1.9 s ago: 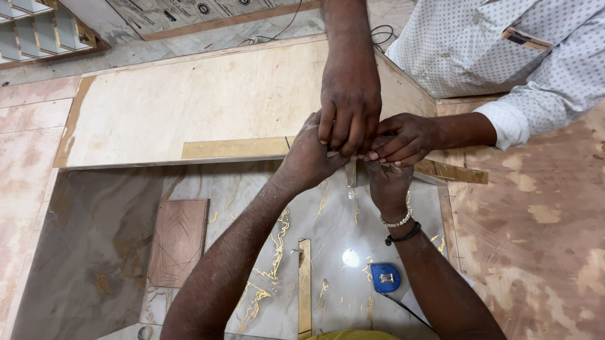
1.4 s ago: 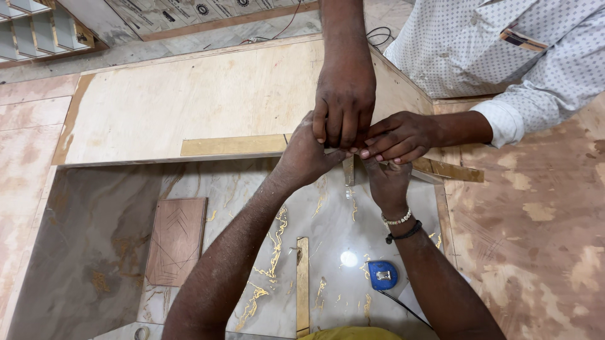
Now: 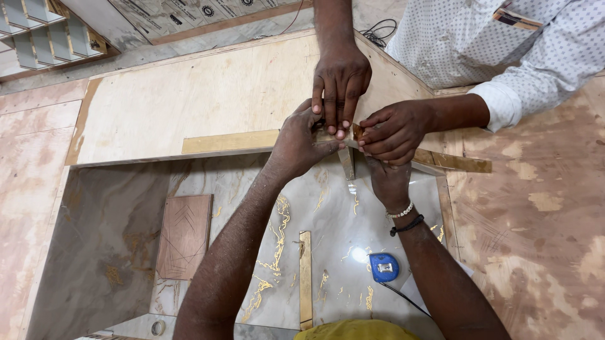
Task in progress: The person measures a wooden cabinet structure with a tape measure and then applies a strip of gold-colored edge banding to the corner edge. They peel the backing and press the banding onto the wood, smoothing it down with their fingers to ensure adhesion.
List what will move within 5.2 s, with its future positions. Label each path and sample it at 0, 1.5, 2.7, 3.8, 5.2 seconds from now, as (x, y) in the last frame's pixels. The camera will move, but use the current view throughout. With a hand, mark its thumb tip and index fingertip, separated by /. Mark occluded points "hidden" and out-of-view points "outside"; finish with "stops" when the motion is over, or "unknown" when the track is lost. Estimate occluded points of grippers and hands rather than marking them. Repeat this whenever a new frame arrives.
gold edge banding strip: (423, 156) (420, 155) (418, 155) (418, 158) (402, 138)
left hand: (344, 145)/(332, 120) (344, 148)/(334, 123) (346, 146)/(337, 126) (339, 140)/(352, 134) (343, 152)/(342, 138)

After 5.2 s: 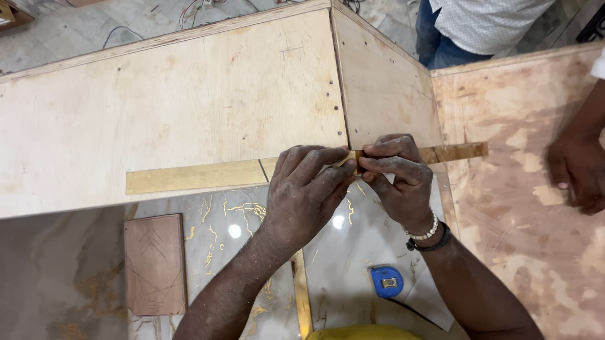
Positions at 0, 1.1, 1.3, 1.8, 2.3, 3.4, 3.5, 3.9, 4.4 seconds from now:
gold edge banding strip: (242, 173) (249, 171) (249, 170) (252, 172) (248, 171) (249, 174) (250, 178) (245, 185) (239, 179)
gold edge banding strip: (427, 155) (438, 152) (438, 152) (440, 153) (439, 156) (446, 163) (449, 166) (449, 171) (448, 175)
left hand: (351, 179)/(350, 162) (348, 176)/(358, 158) (348, 176)/(359, 158) (352, 172)/(352, 134) (349, 172)/(353, 154) (356, 176)/(354, 149) (358, 178)/(350, 143) (360, 177)/(349, 146) (355, 172)/(342, 143)
right hand: (358, 174)/(362, 161) (360, 172)/(365, 151) (361, 171)/(364, 155) (361, 169)/(366, 156) (363, 169)/(367, 156) (364, 178)/(373, 144) (365, 183)/(378, 149) (363, 189)/(373, 148) (361, 170)/(375, 145)

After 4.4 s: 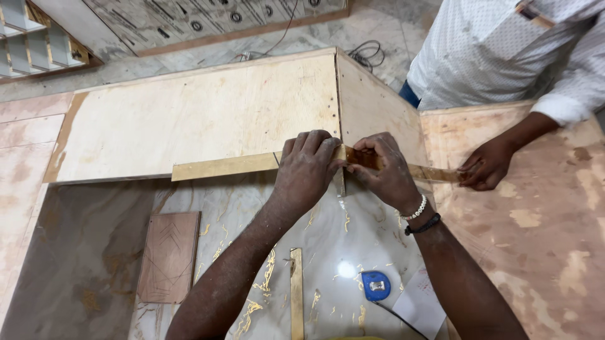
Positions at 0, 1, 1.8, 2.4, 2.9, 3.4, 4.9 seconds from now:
gold edge banding strip: (259, 162) (257, 189) (275, 339) outside outside outside outside
gold edge banding strip: (412, 171) (412, 235) (414, 320) (412, 327) (412, 325) (411, 325) (408, 319)
left hand: (343, 164)/(335, 143) (336, 178)/(326, 154) outside/(375, 317) outside/(377, 308) outside/(375, 310) outside/(374, 313) outside/(372, 298)
right hand: (349, 168)/(359, 148) (396, 253)/(400, 214) (396, 332)/(394, 292) outside/(391, 301) outside/(390, 300) (388, 339)/(388, 301) (397, 334)/(389, 290)

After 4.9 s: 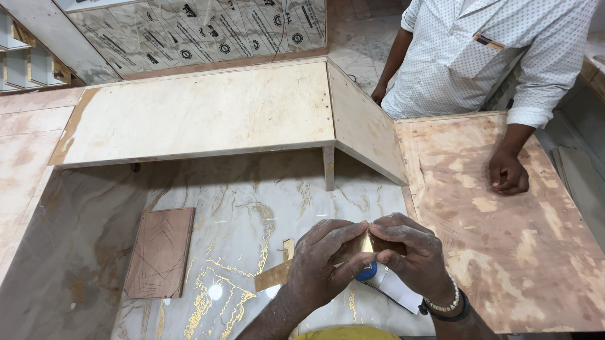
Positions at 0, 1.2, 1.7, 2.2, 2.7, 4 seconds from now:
gold edge banding strip: (286, 271) (292, 254) (290, 254) (252, 192) (260, 136) (252, 133)
gold edge banding strip: (389, 246) (389, 245) (389, 244) (382, 184) (389, 151) (389, 156)
left hand: (372, 262)/(361, 225) (372, 263)/(367, 223) (371, 262)/(366, 223) (332, 211)/(335, 182) (321, 147)/(323, 128) (316, 142)/(315, 121)
right hand: (381, 259)/(374, 227) (384, 257)/(377, 227) (381, 258)/(376, 227) (371, 197)/(371, 171) (342, 151)/(342, 138) (360, 149)/(355, 131)

